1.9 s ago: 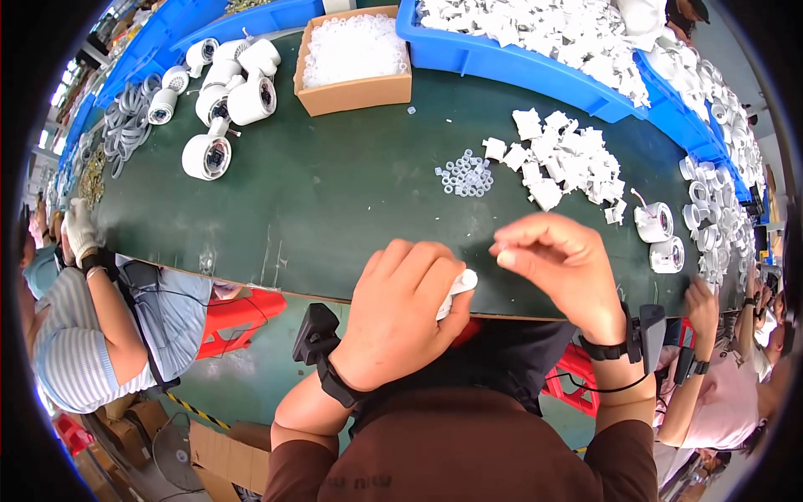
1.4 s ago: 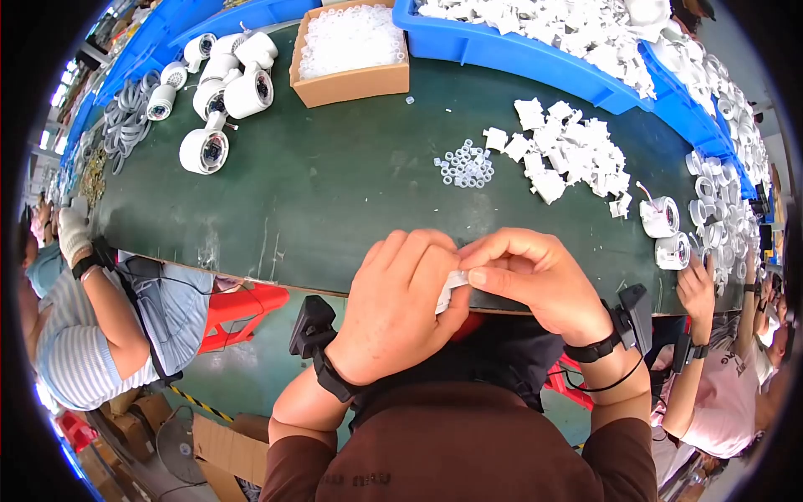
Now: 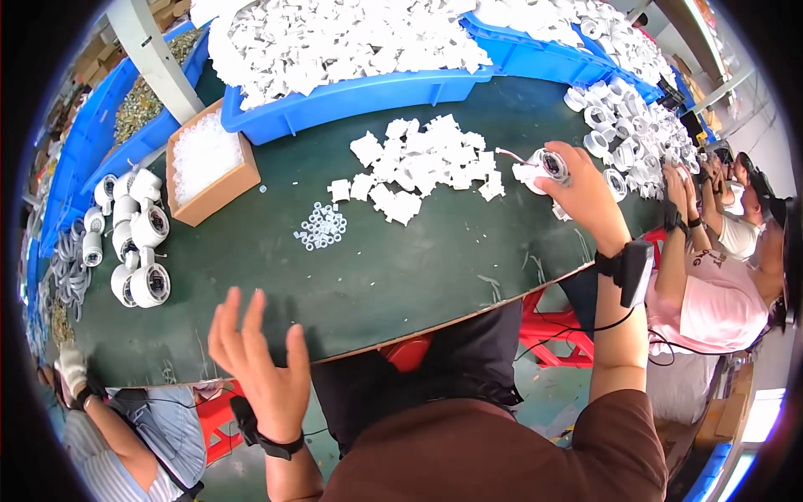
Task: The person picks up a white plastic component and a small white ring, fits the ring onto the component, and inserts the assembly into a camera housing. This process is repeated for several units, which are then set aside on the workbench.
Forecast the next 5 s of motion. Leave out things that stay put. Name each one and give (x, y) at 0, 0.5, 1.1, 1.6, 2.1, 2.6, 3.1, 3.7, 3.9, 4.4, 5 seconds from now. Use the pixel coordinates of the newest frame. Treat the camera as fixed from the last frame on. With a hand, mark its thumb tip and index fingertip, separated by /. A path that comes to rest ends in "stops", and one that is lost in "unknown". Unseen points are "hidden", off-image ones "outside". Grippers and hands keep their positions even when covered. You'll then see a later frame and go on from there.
white camera housing: (547, 169) (452, 236) (327, 342) (326, 347) (326, 349) (306, 351) (321, 334) (320, 369) (315, 358) (318, 351) (335, 350)
small white plastic bracket: (401, 207) (401, 207) (401, 207) (401, 207) (401, 210) (385, 308) (345, 327) (327, 347) (323, 337) (325, 326) (343, 332)
small translucent ring: hidden hidden hidden hidden hidden hidden hidden hidden hidden (345, 239) (350, 325)
left hand: (287, 337)/(260, 298) (380, 357)/(359, 314) (351, 338)/(336, 304) (339, 331)/(339, 319) (343, 330)/(338, 322) (321, 326)/(319, 315) (331, 338)/(322, 302) (345, 350)/(326, 319) (333, 344)/(321, 319) (335, 333)/(323, 310) (348, 337)/(333, 321)
right hand: (541, 182)/(553, 142) (474, 261)/(498, 204) (371, 331)/(353, 298) (362, 324)/(359, 315) (412, 221)/(403, 200) (392, 311)/(367, 283) (363, 343)/(336, 307) (355, 346)/(327, 326) (366, 292)/(354, 280) (360, 240)/(356, 236) (359, 326)/(347, 318)

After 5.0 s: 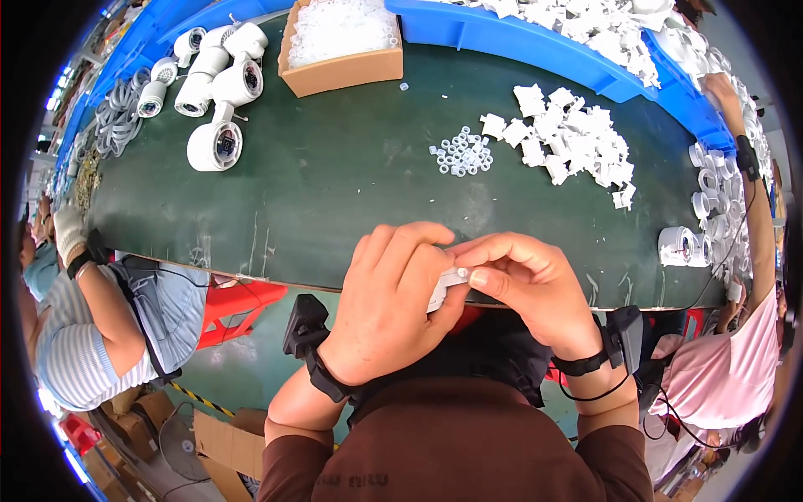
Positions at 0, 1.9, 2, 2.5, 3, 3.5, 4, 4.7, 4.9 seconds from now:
white camera housing: (438, 294) (246, 120) stops
white camera housing: (676, 245) (498, 274) (443, 271) (424, 277) (428, 285) (436, 291) (444, 305) (415, 281) (425, 263)
small white plastic bracket: (493, 125) (493, 125) (493, 125) (493, 125) (493, 125) (489, 118) (465, 241) (446, 272) (446, 265)
left hand: (448, 283)/(449, 261) (494, 321)/(491, 250) (457, 284)/(443, 223) (433, 271)/(434, 249) (441, 270)/(440, 253) (446, 276)/(451, 262) (449, 284)/(454, 268) (424, 265)/(431, 239) (424, 271)/(433, 236)
right hand: (473, 277)/(463, 263) (560, 258)/(497, 237) (529, 278)/(460, 251) (471, 280)/(463, 258) (472, 264)/(469, 259) (507, 138)/(496, 125) (476, 272)/(468, 262) (455, 293)/(446, 241) (451, 289)/(446, 237)

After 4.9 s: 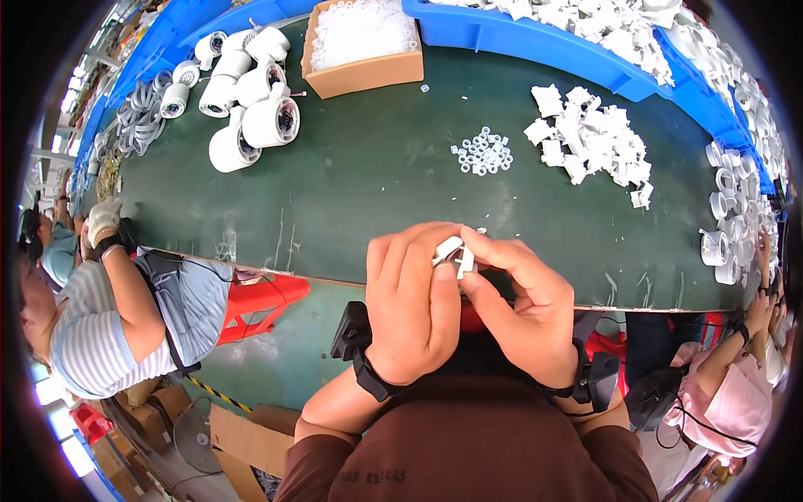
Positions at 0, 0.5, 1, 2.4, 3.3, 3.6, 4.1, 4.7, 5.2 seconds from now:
white camera housing: (444, 256) (452, 271) (427, 285) (454, 278) (295, 196) (204, 141) stops
white camera housing: (714, 247) (714, 247) (714, 247) (714, 247) (714, 247) (708, 249) (671, 238) (627, 251) (459, 261)
small white plastic bracket: (465, 261) (454, 255) (441, 262) (463, 262) hidden hidden hidden hidden hidden
left hand: (443, 266)/(453, 232) (461, 280)/(455, 235) (449, 271)/(445, 237) (463, 272)/(461, 245) (319, 204)/(305, 158) (342, 219)/(326, 166) (368, 217)/(361, 168) (454, 273)/(462, 243) (437, 274)/(418, 204)
right hand: (470, 285)/(465, 234) (460, 281)/(463, 235) (470, 261)/(462, 253) (481, 260)/(476, 248) (559, 230)/(556, 221) (715, 227)/(730, 225) (676, 234)/(694, 219) (594, 253)/(609, 219) (421, 285)/(436, 217)

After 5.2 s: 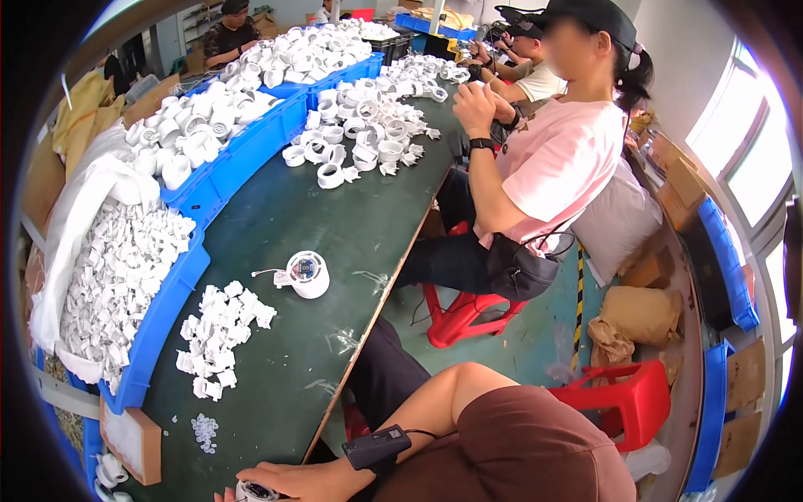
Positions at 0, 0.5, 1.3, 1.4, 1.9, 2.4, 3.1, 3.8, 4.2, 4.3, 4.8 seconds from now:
white camera housing: (255, 492) (244, 496) outside outside outside outside outside outside outside outside outside
small translucent ring: (166, 430) (166, 430) (166, 430) (166, 430) (166, 430) (166, 430) (177, 429) (207, 432) (223, 448) stops
left hand: outside/(217, 493) outside/(221, 493) (259, 501)/(247, 487) outside/(249, 489) outside/(244, 497) (254, 499)/(251, 495) (253, 498)/(251, 495) (252, 498)/(252, 493) (258, 498)/(252, 495) (255, 499)/(254, 493) outside/(258, 501)
right hand: outside/(239, 478) outside/(242, 486) (254, 497)/(259, 496) (253, 499)/(257, 498) outside (234, 451)/(227, 446) (180, 421)/(175, 416) (220, 421)/(219, 418) (237, 417)/(227, 414) (227, 387)/(219, 383) (218, 406)/(201, 392)

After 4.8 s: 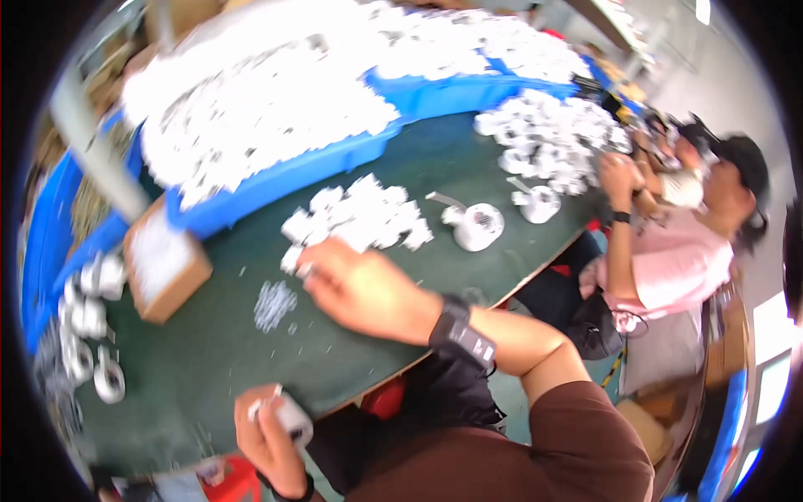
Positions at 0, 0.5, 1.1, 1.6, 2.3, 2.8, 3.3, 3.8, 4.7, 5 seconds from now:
white camera housing: (290, 420) (288, 401) (275, 403) (259, 406) (246, 419) (250, 426) (260, 424) (254, 425) (259, 424) (166, 402)
small white plastic bracket: (305, 269) hidden hidden (296, 388) (288, 388) (291, 396) (305, 387) (299, 394) (294, 392) hidden
small translucent ring: (292, 329) (292, 329) (292, 329) (292, 329) (292, 329) (292, 329) (295, 327) (291, 394) (293, 390) hidden
left hand: (262, 408)/(280, 403) (262, 411)/(274, 398) (252, 404)/(245, 390) (286, 395)/(272, 366) (294, 402)/(283, 375) (301, 401)/(282, 385) (311, 396)/(296, 380) (306, 397)/(290, 383) (300, 401)/(284, 399) (190, 405)/(159, 389)
right hand: (315, 290)/(307, 267) (308, 402)/(297, 393) (282, 417)/(267, 409) (310, 400)/(283, 374) (305, 404)/(290, 379) (311, 392)/(292, 382) (312, 323)/(305, 316) (310, 388)/(295, 384) (302, 387)/(293, 383) (361, 319)/(358, 300)

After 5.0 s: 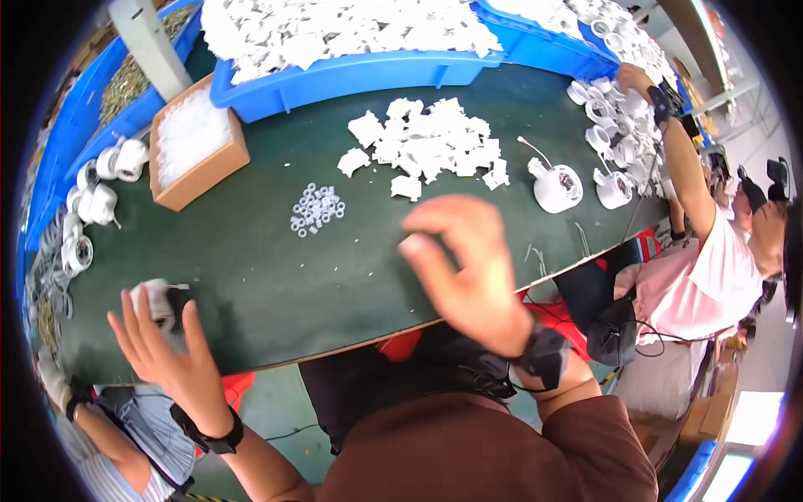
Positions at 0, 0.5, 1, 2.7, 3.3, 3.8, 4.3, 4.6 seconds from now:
white camera housing: (157, 305) (66, 300) (66, 300) (66, 300) (66, 300) (66, 300) hidden hidden
white camera housing: (557, 188) (481, 218) (298, 320) (339, 341) (320, 354) (321, 361) (282, 327) (286, 314)
small white plastic bracket: (406, 187) (406, 187) (406, 187) (406, 186) (375, 212) (333, 261) (286, 321) (292, 311)
left hand: (185, 311)/(152, 288) (333, 330)/(330, 307) (296, 325)/(277, 289) (339, 325)/(341, 314) (298, 332)/(313, 327) (294, 333)/(310, 320) (275, 318)/(273, 299) (282, 314)/(279, 292)
right hand: (418, 245)/(423, 222) (467, 251)/(497, 199) (327, 354)/(309, 289) (429, 199)/(426, 185) (378, 228)/(373, 209) (337, 328)/(322, 314) (301, 338)/(290, 321) (298, 329)/(288, 315)

